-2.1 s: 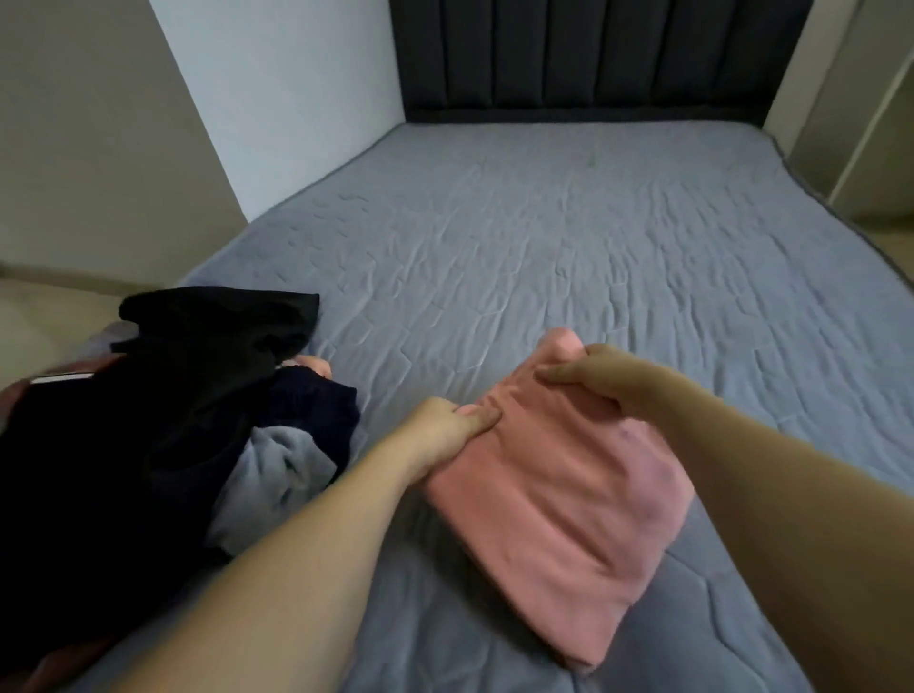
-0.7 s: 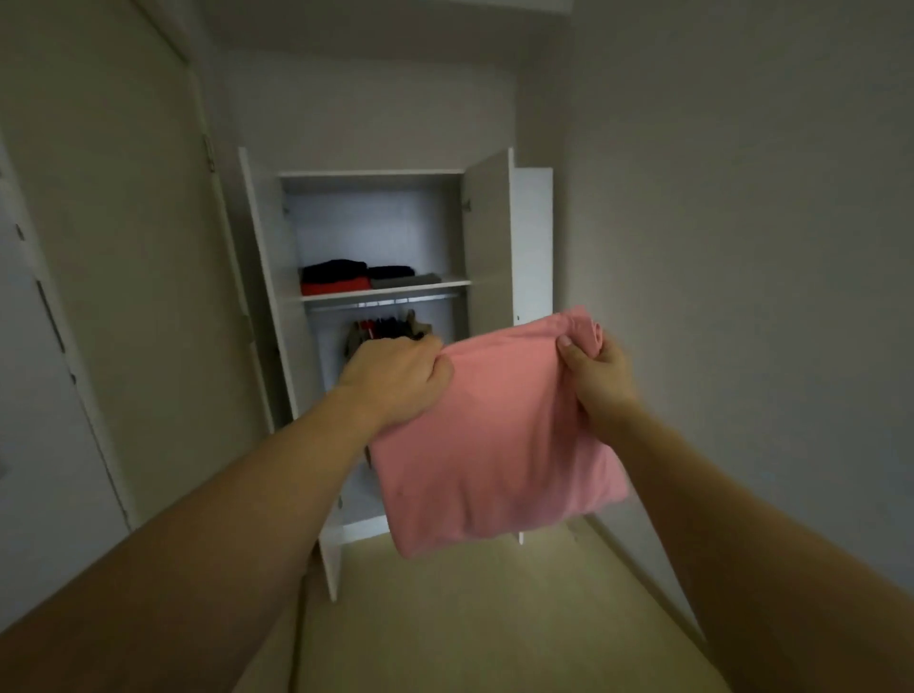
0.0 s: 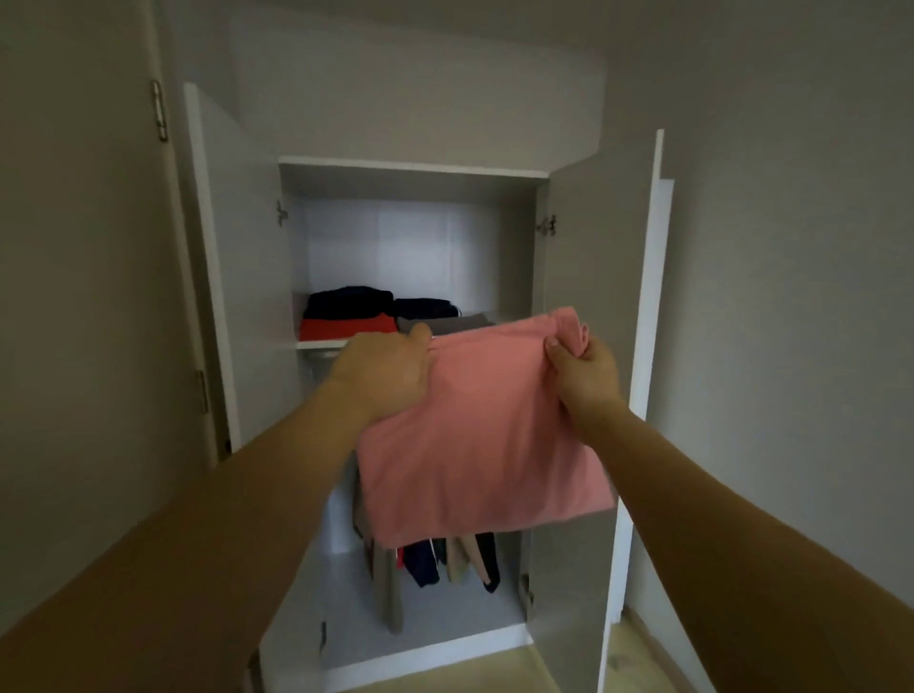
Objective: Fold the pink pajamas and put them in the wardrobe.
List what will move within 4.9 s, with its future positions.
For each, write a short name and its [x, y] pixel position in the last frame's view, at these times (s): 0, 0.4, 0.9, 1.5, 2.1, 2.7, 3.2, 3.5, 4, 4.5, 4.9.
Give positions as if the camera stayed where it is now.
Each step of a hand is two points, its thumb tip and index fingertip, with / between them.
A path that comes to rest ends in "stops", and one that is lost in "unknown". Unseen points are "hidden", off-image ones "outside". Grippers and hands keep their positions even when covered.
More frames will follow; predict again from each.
folded pink pajamas: [483, 429] [466, 355] [445, 284] [448, 330] [449, 329] [436, 311] [436, 311] hidden hidden hidden hidden
left hand: [427, 351]/[415, 340] [431, 308]/[424, 306] [426, 246]/[414, 246] [429, 314]/[424, 323] [430, 313]/[424, 323] [488, 299]/[486, 294] [567, 396]/[567, 395] [653, 455]/[655, 453] outside unknown
right hand: [552, 337]/[550, 341] [503, 297]/[500, 299] [472, 247]/[474, 245] [470, 309]/[477, 315] [463, 307]/[472, 306] [514, 310]/[524, 299] [591, 426]/[613, 425] [697, 485]/[728, 475] outside unknown

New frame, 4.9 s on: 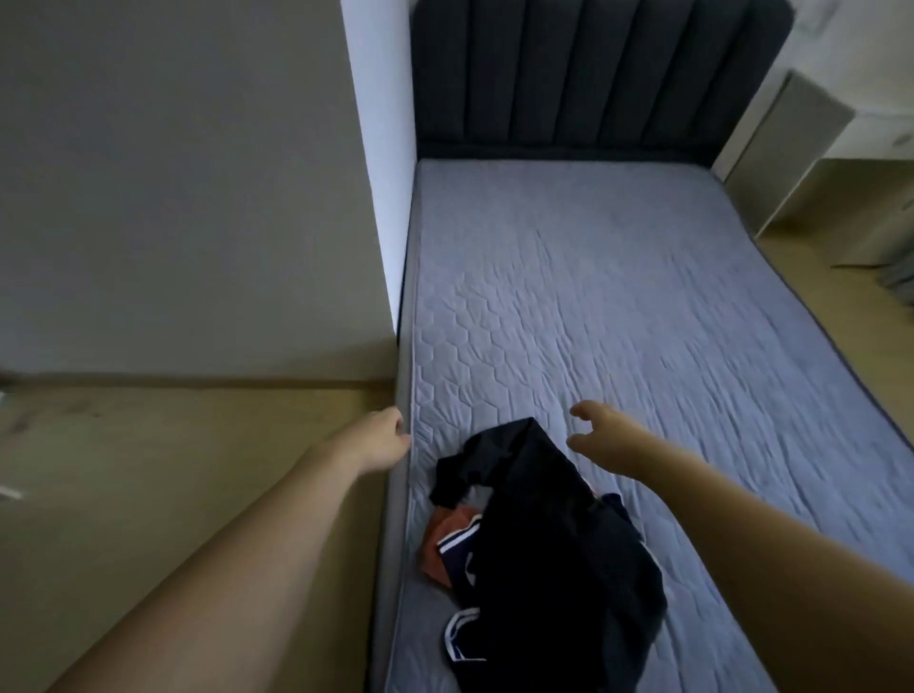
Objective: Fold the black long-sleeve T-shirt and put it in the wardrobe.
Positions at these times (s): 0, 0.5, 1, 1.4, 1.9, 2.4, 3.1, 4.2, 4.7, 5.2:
black long-sleeve shirt with teddy bear print: [550, 579] [550, 579] [550, 579] [550, 579] [550, 579] [550, 579] [739, 559] [755, 483] [803, 515] [822, 473]
navy garment with white stripes: [461, 564] [461, 564] [459, 578] [502, 464] [581, 445] [815, 568] stops
left hand: [410, 432]/[399, 430] [468, 576]/[466, 578] [475, 599]/[481, 604] [487, 529]/[480, 521] [597, 519]/[582, 509] [520, 561]/[502, 554] [688, 536]/[681, 560] [796, 527]/[750, 491] [837, 555]/[827, 556] [905, 542]/[908, 547]
right hand: [569, 437]/[574, 406] [525, 525]/[509, 504] [456, 556]/[452, 546] [493, 413]/[503, 418] [601, 391]/[603, 386] [547, 526]/[522, 494] [714, 465]/[714, 451] [822, 473]/[819, 483] [837, 475]/[842, 482] [906, 482]/[904, 481]

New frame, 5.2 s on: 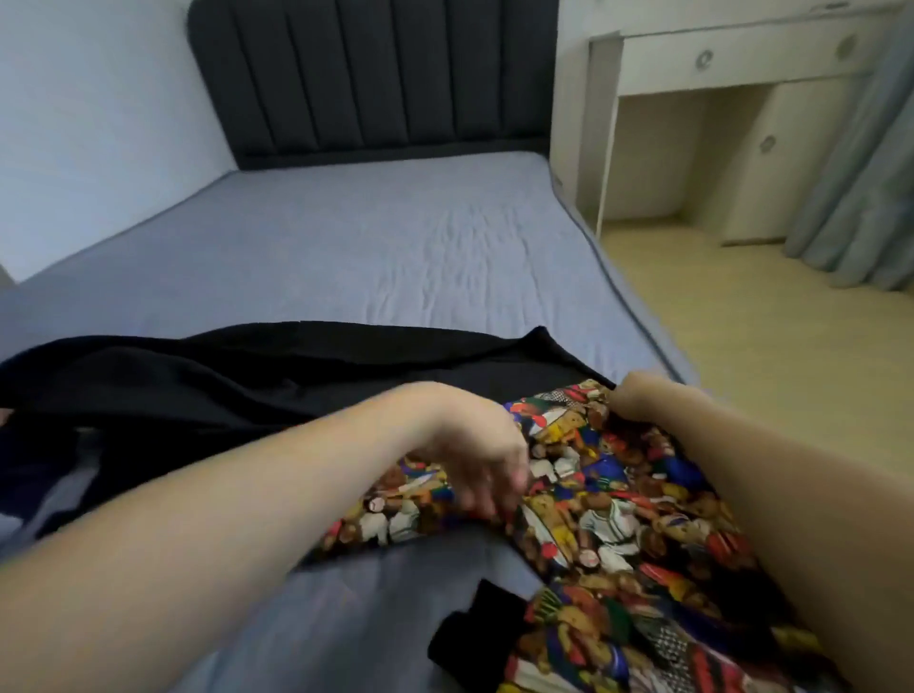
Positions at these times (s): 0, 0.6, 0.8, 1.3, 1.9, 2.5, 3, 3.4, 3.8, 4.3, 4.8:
black long-sleeve shirt with teddy bear print: [414, 374] [379, 410] [384, 334] [405, 377] [363, 392] [328, 351] [323, 351] [350, 379] [343, 392] [351, 384] [334, 371]
left hand: [509, 486]/[517, 498] [312, 284]/[309, 296] [316, 195]/[301, 192] [373, 270]/[364, 262] [423, 352]/[422, 322] [407, 362]/[391, 345] [339, 458]/[348, 439] [432, 579]/[425, 522] [447, 565]/[435, 559] [137, 443]/[156, 452] [76, 465]/[32, 454]
right hand: [615, 400]/[628, 404] [511, 305]/[521, 308] [489, 224]/[502, 223] [460, 277]/[477, 264] [462, 278]/[478, 265] [515, 399]/[558, 338] [701, 418]/[707, 449] [715, 448]/[731, 443] [637, 440]/[635, 410] [426, 469]/[444, 439] [263, 411]/[283, 382]

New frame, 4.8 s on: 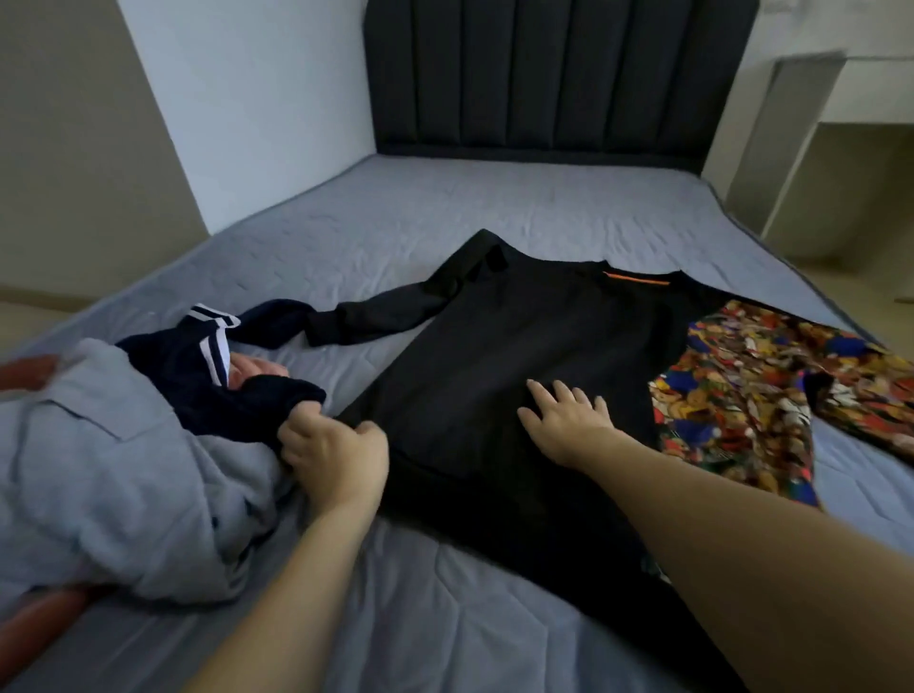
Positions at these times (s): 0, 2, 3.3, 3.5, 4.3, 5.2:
black long-sleeve shirt with teddy bear print: [578, 379] [605, 384] [610, 396] [642, 401] [769, 410] [592, 385]
left hand: [358, 433]/[318, 413] [561, 281]/[557, 273] [707, 435]/[695, 399] [703, 431]/[683, 403] outside [551, 267]/[542, 274]
right hand: [523, 410]/[530, 381] [818, 319]/[754, 306] [788, 413]/[786, 392] outside outside [660, 314]/[665, 308]

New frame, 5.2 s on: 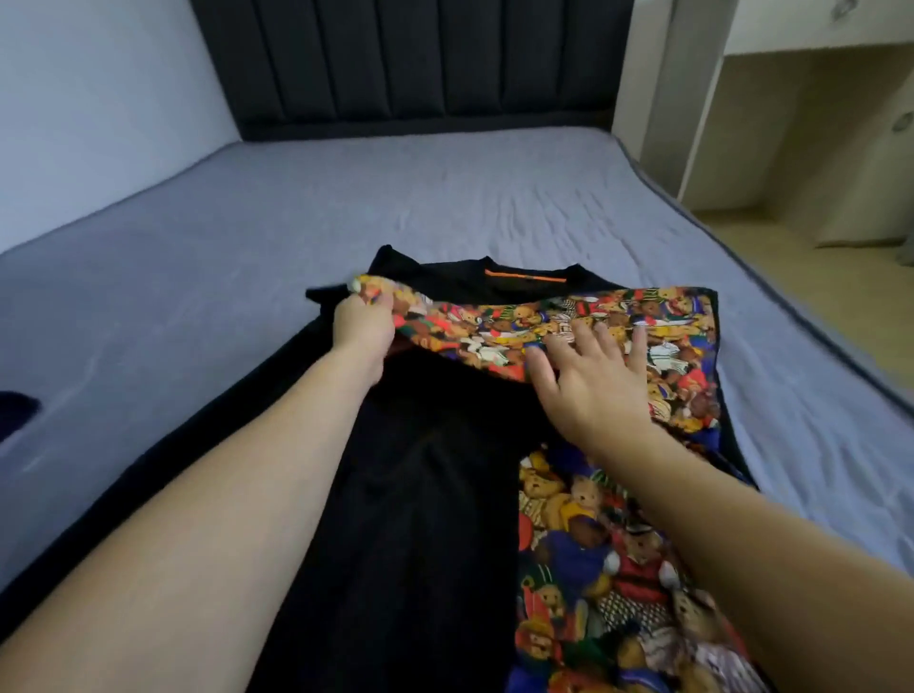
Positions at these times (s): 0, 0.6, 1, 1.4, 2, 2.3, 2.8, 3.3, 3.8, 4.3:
black long-sleeve shirt with teddy bear print: [457, 457] [454, 464] [437, 524] [471, 512] [473, 448] [477, 452] [446, 517] outside outside hidden
left hand: [385, 288]/[381, 295] [368, 383]/[319, 368] [382, 534]/[339, 489] [438, 416]/[411, 377] [371, 288]/[368, 266] [489, 351]/[464, 322] [523, 547]/[487, 484] outside outside unknown
right hand: [530, 350]/[546, 329] [550, 384]/[581, 350] [718, 485]/[715, 491] [666, 370]/[685, 343] [611, 380]/[638, 344] [611, 381]/[638, 345] [675, 632]/[687, 530] outside unknown

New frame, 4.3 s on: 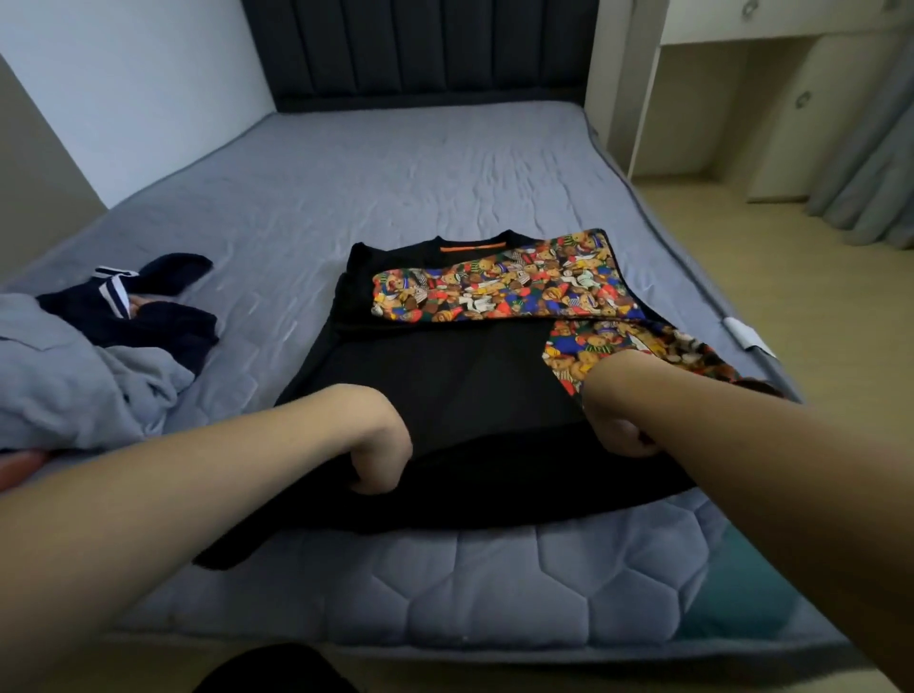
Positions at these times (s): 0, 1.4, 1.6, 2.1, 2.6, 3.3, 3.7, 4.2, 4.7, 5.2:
black long-sleeve shirt with teddy bear print: [478, 379] [471, 328] [473, 323] [477, 325] [465, 318] [403, 311] [284, 114] [451, 213] [506, 406] [420, 376]
left hand: [353, 474]/[352, 477] [381, 252]/[375, 258] [383, 247]/[380, 254] [391, 245]/[384, 245] [371, 297]/[333, 286] [344, 322]/[345, 325] [161, 11]/[141, 8] [532, 147]/[527, 143] [571, 396]/[585, 391] [345, 351]/[339, 362]
right hand: [637, 435]/[635, 423] [559, 254]/[561, 252] [564, 230]/[564, 235] [493, 248]/[494, 236] [498, 250]/[497, 249] [321, 261]/[342, 255] outside [619, 15]/[592, 79] [611, 237]/[614, 285] [389, 264]/[407, 255]

